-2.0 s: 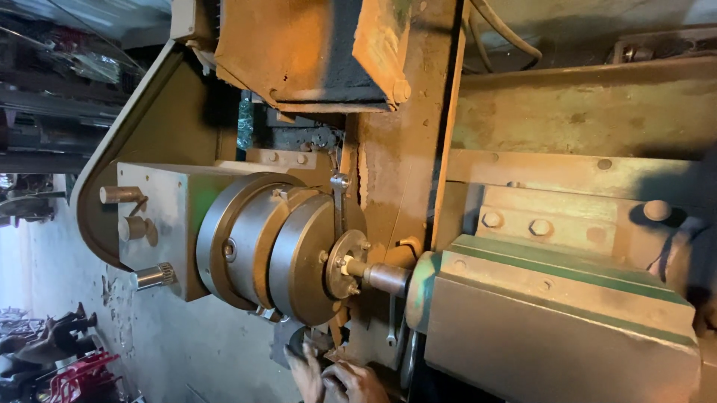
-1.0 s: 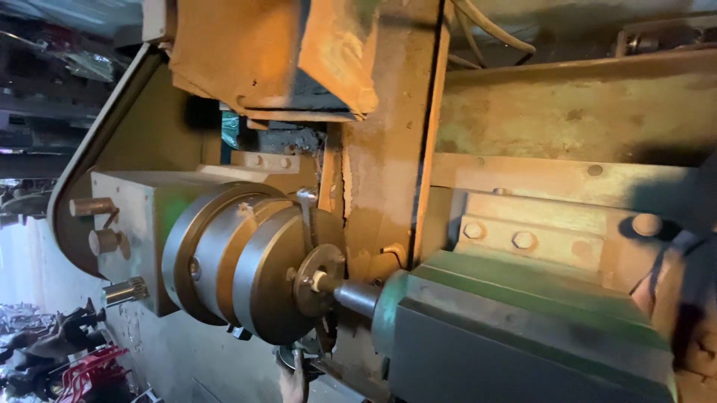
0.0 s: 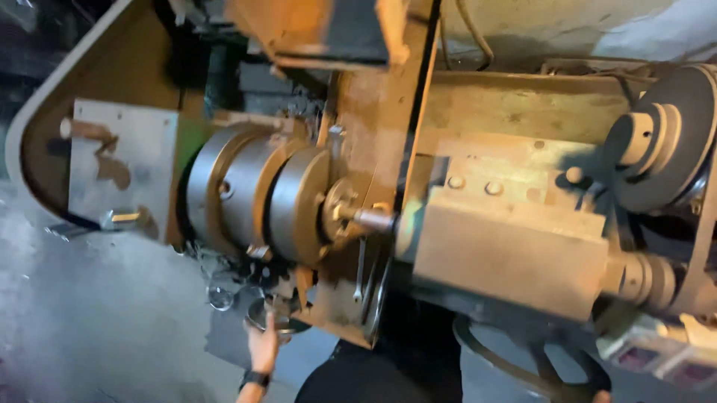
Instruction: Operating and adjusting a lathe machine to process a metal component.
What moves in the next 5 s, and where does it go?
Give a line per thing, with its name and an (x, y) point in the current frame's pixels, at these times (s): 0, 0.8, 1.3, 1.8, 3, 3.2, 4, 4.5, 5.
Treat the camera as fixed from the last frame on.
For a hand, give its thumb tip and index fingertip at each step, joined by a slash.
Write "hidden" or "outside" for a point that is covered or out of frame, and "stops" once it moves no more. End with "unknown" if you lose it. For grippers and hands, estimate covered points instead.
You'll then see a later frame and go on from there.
round steel lathe chuck: (263, 196) (298, 196) (262, 221) (227, 274) (227, 274) (227, 274) (227, 274) (227, 274) (282, 179)
small steel handwheel: (276, 318) outside outside (288, 325) (288, 321) (289, 321) (307, 308) outside outside
large handwheel with black crank handle: (529, 360) (551, 360) stops
left hand: (270, 311)/(257, 313) (265, 123)/(248, 114) (263, 244)/(230, 220) (269, 320)/(271, 314) (277, 309)/(274, 306) (268, 300)/(280, 311) (285, 285)/(288, 295) (234, 344)/(230, 331) (249, 98)/(233, 103)
right hand: (616, 388)/(617, 381) (346, 374)/(349, 356) (337, 368)/(338, 354) (310, 359)/(312, 341) (316, 349)/(322, 327) (318, 349)/(323, 326) (323, 349)/(330, 327) (322, 355)/(325, 337) (340, 360)/(344, 348)

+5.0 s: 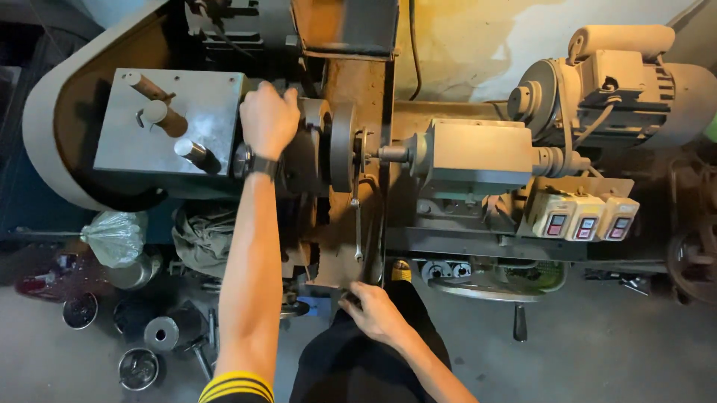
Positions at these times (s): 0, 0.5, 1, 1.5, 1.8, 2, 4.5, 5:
small steel handwheel: (286, 308) (266, 314) (275, 310) (278, 314) (285, 316) stops
curved grey-green chuck guard: (347, 25) (347, 25) (347, 25) (347, 25) (347, 25) (347, 25) hidden (280, 140)
left hand: (293, 92)/(274, 98) (265, 297)/(253, 290) (267, 302)/(241, 310) (252, 301)/(248, 319) (288, 179)/(267, 156) (296, 102)/(278, 109) unknown
right hand: (342, 303)/(342, 298) (324, 313)/(323, 306) (317, 308)/(316, 296) (319, 308)/(320, 297) (326, 306)/(325, 295) (335, 301)/(336, 292) (471, 304)/(473, 299) (564, 227)/(610, 209)

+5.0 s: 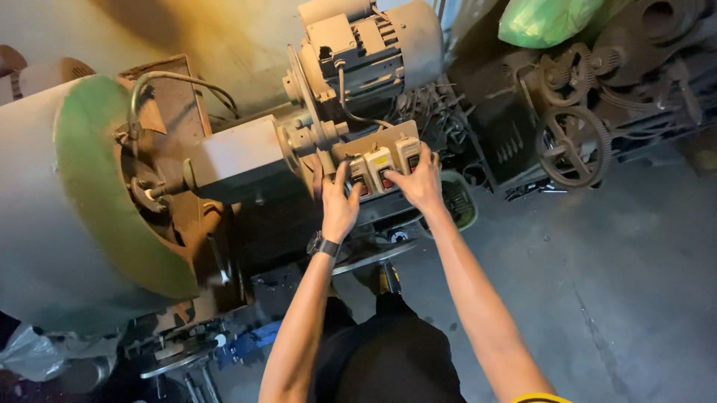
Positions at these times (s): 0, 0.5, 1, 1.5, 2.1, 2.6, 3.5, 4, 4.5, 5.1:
small steel handwheel: (179, 360) (179, 360) (179, 360) (179, 360) (177, 357) (189, 360) stops
left hand: (359, 188)/(343, 161) (354, 182)/(343, 162) (358, 244)/(350, 225) (285, 313)/(277, 293) (149, 369)/(143, 384) (168, 358)/(164, 362) (171, 358)/(155, 375) stops
right hand: (387, 177)/(420, 143) (411, 163)/(416, 149) (429, 185)/(435, 177) (317, 256)/(283, 272) (236, 323)/(238, 309) (243, 342)/(237, 318) (253, 341)/(247, 317) (250, 339)/(246, 316) (246, 338)/(242, 318) (182, 180)/(182, 173)

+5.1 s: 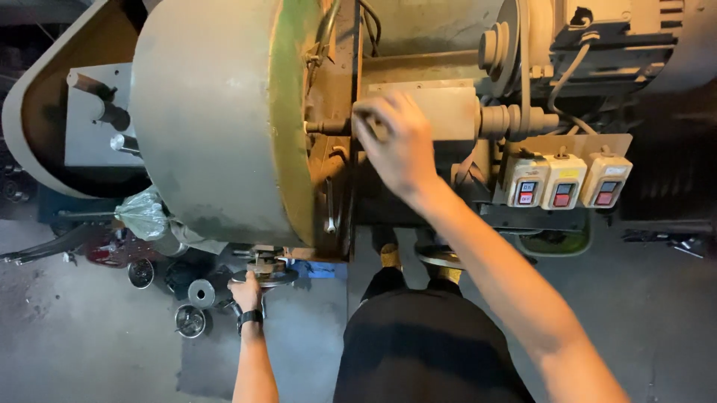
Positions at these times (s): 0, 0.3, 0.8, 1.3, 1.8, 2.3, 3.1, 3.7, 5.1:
small steel handwheel: (266, 278) (264, 276) (263, 275) (265, 273) (263, 275) (276, 267) stops
left hand: (250, 269)/(234, 276) (246, 268)/(234, 276) (244, 275)/(231, 283) (241, 277)/(230, 283) (232, 278)/(247, 282) (262, 259)/(250, 262) (263, 257)/(251, 268) (264, 257)/(258, 267) (263, 257)/(260, 266)
right hand: (358, 124)/(361, 116) (318, 73)/(324, 82) (329, 81)/(331, 83) (321, 74)/(326, 74) (345, 237)/(347, 241) (326, 303)/(312, 269) stops

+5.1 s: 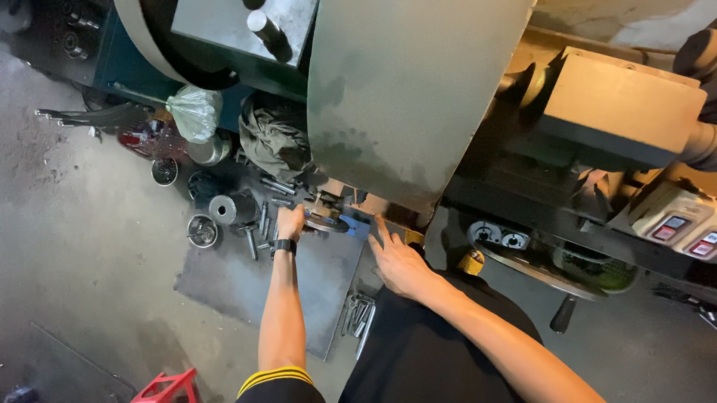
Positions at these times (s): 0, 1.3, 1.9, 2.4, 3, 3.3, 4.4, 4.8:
small steel handwheel: (317, 221) (317, 241) stops
large handwheel with black crank handle: (540, 274) (529, 277) (516, 273) (522, 276) (500, 267) (526, 278) (517, 272) (525, 276)
sliding grinding spindle head: (620, 112) (620, 112) (626, 127) (619, 125) stops
left hand: (300, 205)/(294, 212) (473, 280)/(472, 256) (605, 211)/(649, 158) (596, 210)/(654, 161) (592, 211)/(655, 162) (601, 210)/(655, 159) stops
right hand: (377, 272)/(373, 234) (539, 300)/(591, 291) (551, 299)/(547, 306) (457, 267)/(452, 276) (546, 298)/(545, 303) (497, 286)/(495, 290) (531, 298)/(531, 301) (460, 266)/(459, 275)

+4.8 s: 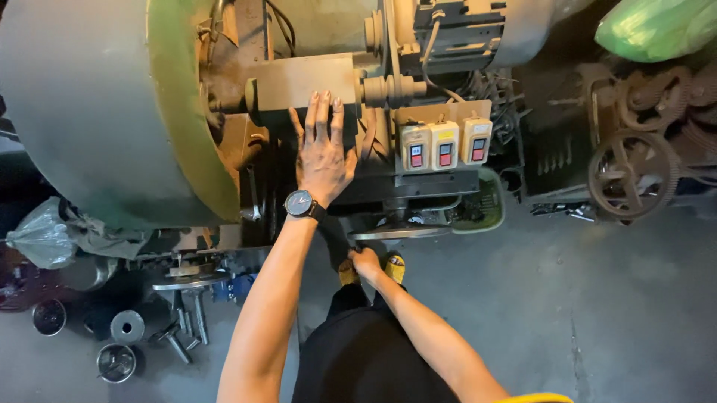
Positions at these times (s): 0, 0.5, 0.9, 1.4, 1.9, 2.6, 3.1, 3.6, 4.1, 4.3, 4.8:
left hand: (351, 151)/(337, 99) (358, 157)/(343, 99) (361, 147)/(339, 97) (362, 148)/(339, 97) (368, 151)/(344, 98) (361, 152)/(342, 100) (365, 153)/(344, 99) (360, 154)/(337, 100) (366, 157)/(345, 101) (365, 160)/(345, 101) (358, 157)/(341, 102)
right hand: (351, 251)/(356, 259) (437, 243)/(439, 249) (384, 249)/(387, 256) (390, 250)/(391, 254) (434, 242)/(441, 245) (388, 252)/(389, 257) (437, 243)/(443, 248) (348, 251)/(354, 257) (437, 244)/(439, 249) (434, 244)/(438, 249) (348, 252)/(351, 264)

